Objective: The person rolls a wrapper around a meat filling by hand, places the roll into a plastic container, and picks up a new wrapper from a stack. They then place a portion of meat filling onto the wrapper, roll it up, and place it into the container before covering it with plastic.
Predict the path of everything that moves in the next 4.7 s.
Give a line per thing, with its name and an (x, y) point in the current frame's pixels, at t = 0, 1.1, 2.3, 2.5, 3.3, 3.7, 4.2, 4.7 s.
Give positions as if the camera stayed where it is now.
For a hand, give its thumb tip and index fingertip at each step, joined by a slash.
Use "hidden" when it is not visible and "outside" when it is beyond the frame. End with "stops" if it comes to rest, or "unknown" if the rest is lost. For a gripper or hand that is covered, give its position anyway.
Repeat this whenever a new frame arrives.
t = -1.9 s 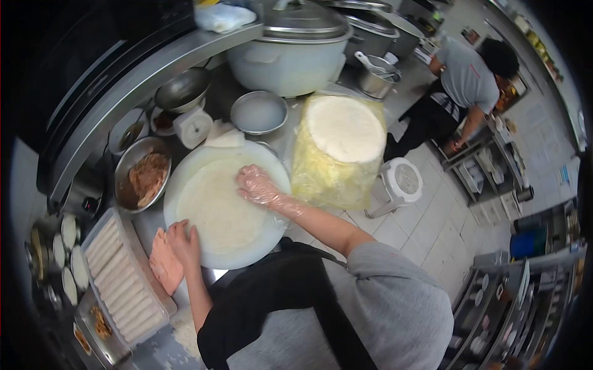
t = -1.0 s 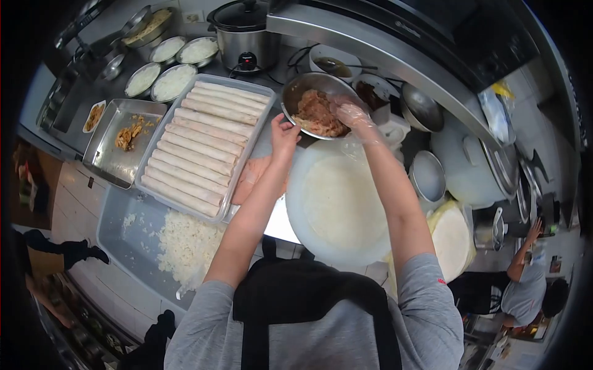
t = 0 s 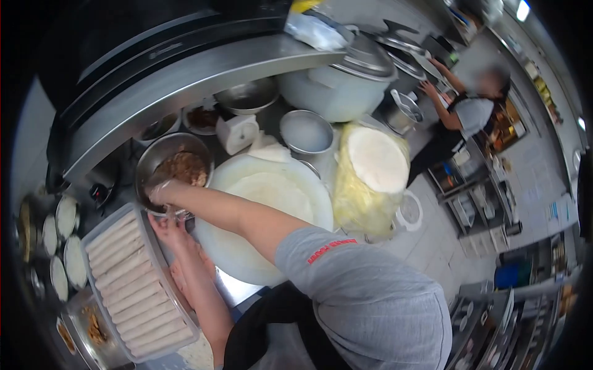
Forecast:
left hand: (173, 212)/(152, 211) (170, 212)/(149, 210) (172, 213)/(151, 210) (171, 213)/(150, 211) (172, 211)/(151, 210) (170, 212)/(149, 210) (177, 222)/(162, 223) (190, 227)/(174, 223)
right hand: (169, 200)/(168, 198) (175, 206)/(178, 196) (178, 204)/(177, 198) (179, 208)/(178, 198) (181, 207)/(179, 202) (180, 208)/(178, 204) (176, 166)/(173, 153) (180, 156)/(175, 145)

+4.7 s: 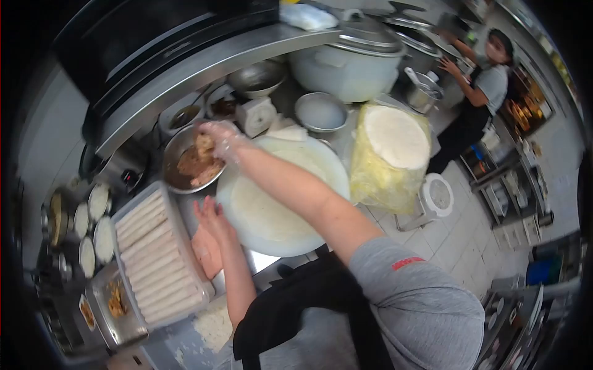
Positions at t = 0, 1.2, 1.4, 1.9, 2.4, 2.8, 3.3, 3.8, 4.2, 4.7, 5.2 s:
portion of meat filling: (204, 142) hidden hidden hidden (207, 145) (205, 137) (203, 127) (224, 103) (240, 87) stops
left hand: (211, 201)/(197, 199) (228, 227)/(215, 218) (228, 226)/(214, 218) (230, 227)/(217, 218) (229, 227)/(217, 217) (229, 229)/(218, 218) (229, 228)/(218, 217) (229, 226)/(217, 217) (226, 226)/(215, 219) stops
right hand: (199, 136)/(196, 127) (195, 157)/(193, 151) (188, 148)/(188, 143) (208, 155)/(203, 141) (196, 140)/(194, 136) (206, 147)/(205, 141) (205, 113)/(198, 114) (244, 82)/(247, 77) (248, 73)/(247, 65) (282, 88)/(275, 81) (260, 88)/(255, 81)

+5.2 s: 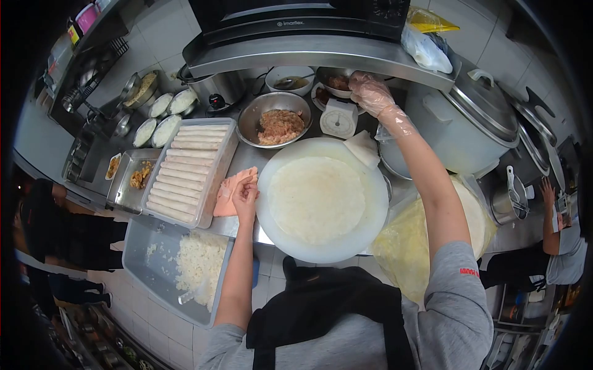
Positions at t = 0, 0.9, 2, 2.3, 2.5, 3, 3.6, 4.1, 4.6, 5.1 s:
right hand: (355, 96)/(354, 87) (264, 154)/(260, 152) (269, 120)/(271, 116) (320, 72)/(333, 60) (339, 62)/(350, 53) (394, 94)/(382, 88) (285, 127)/(287, 123) (275, 146)/(278, 142) (273, 141)/(276, 139) (297, 102)/(296, 99)

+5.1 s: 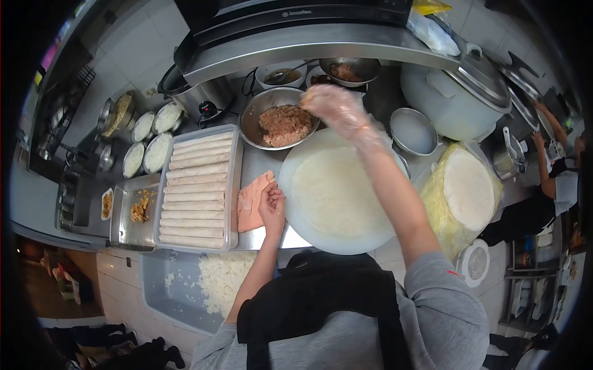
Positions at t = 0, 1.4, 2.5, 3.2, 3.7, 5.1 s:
small steel bowl: (350, 70) (350, 70) (279, 202) (286, 191) (300, 180) (386, 151)
portion of meat filling: (344, 71) (344, 71) (280, 203) (287, 193) (302, 181) (371, 166)
left hand: (283, 195)/(276, 184) (314, 72)/(313, 70) (263, 232)/(249, 211) (270, 221)/(253, 199) (283, 204)/(267, 182) (356, 175)/(352, 154)
right hand: (319, 98)/(316, 94) (450, 162)/(444, 153) (308, 118)/(306, 114) (299, 122)/(296, 119) (292, 146)/(297, 142) (360, 165)/(368, 159)

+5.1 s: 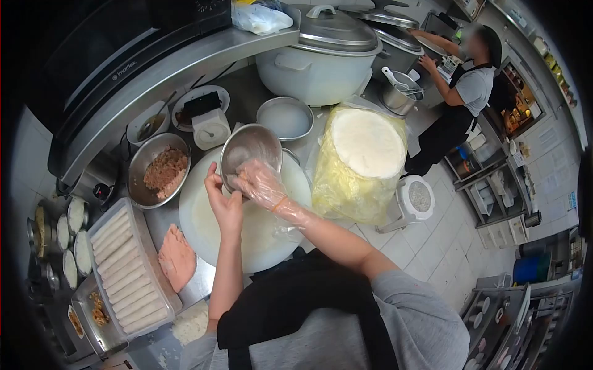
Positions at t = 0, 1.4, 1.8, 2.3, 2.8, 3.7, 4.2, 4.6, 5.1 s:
small steel bowl: (251, 157) (192, 93) stops
portion of meat filling: (245, 178) (250, 204) (231, 226) (242, 219) (234, 218) (232, 219) (230, 220) (221, 227) (223, 223)
left hand: (236, 193)/(222, 176) (209, 221)/(199, 210) (234, 259)/(229, 247) (234, 259)/(231, 250) (234, 260)/(231, 251) (233, 260)/(231, 252) (228, 262)/(221, 251) stops
right hand: (236, 182)/(242, 172) (247, 203)/(240, 191) (231, 230)/(222, 221) (252, 231)/(235, 211) (239, 229)/(228, 217) (235, 225)/(224, 211) (253, 232)/(226, 213) (231, 235)/(215, 217) (228, 228)/(227, 216)

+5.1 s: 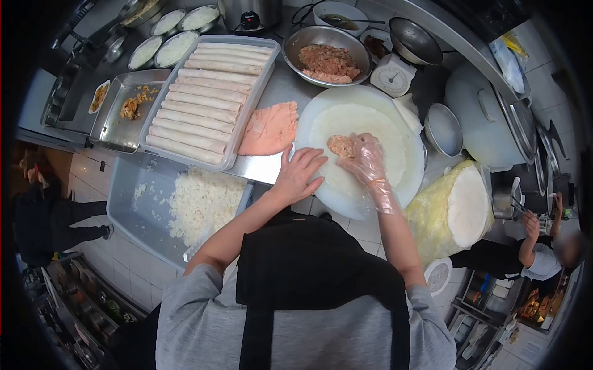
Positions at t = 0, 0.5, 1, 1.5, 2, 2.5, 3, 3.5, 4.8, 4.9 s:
left hand: (321, 178)/(324, 161) (320, 174)/(316, 154) (319, 181)/(321, 167) (319, 185)/(323, 172) (319, 178)/(320, 160) (325, 160)/(322, 116) unknown
right hand: (345, 155)/(354, 146) (323, 148)/(332, 133) (342, 156)/(348, 140) (325, 148)/(330, 132) (341, 156)/(348, 135) (341, 152)/(345, 140) (339, 157)/(347, 141) (345, 156)/(351, 143) (361, 167)/(371, 154) (359, 168)/(367, 155)

